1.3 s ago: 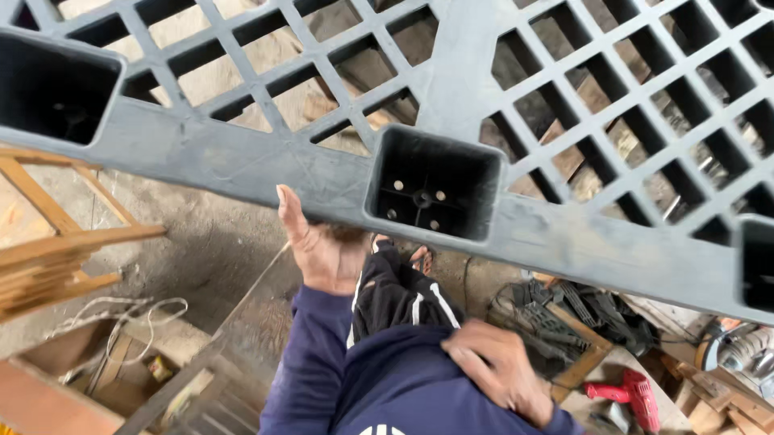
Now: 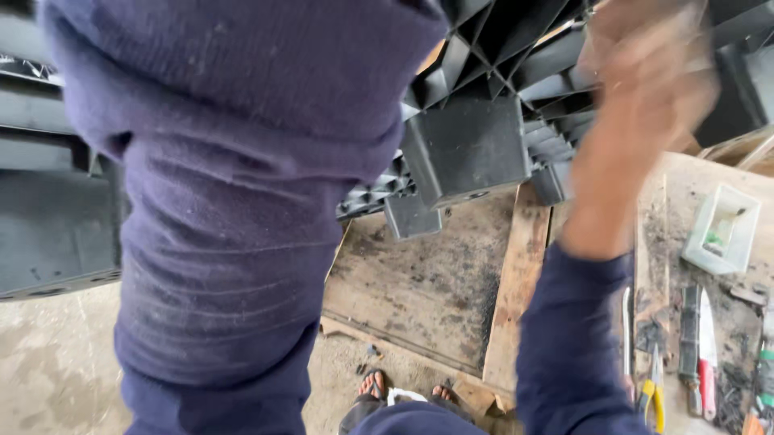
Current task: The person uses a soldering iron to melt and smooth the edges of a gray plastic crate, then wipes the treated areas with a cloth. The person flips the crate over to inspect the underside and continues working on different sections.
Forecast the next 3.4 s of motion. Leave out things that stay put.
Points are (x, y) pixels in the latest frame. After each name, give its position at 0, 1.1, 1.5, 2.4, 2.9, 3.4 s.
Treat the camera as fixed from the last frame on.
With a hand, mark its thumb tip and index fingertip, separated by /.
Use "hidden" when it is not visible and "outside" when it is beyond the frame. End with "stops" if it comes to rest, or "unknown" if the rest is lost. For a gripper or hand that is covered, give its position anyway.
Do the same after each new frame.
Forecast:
dark gray plastic lattice pallet: (466, 109) (352, 110) (363, 124) (416, 144) (425, 152) (403, 160)
left hand: (361, 24)/(361, 8) (376, 138)/(342, 120) (368, 128)/(339, 120) (372, 159)/(367, 163) (381, 183)/(373, 198) (321, 220)/(328, 213)
right hand: (581, 66)/(609, 23) (513, 90)/(505, 76) (512, 84)/(498, 67) (545, 164)/(528, 145) (506, 149)/(519, 158) (499, 174)/(504, 156)

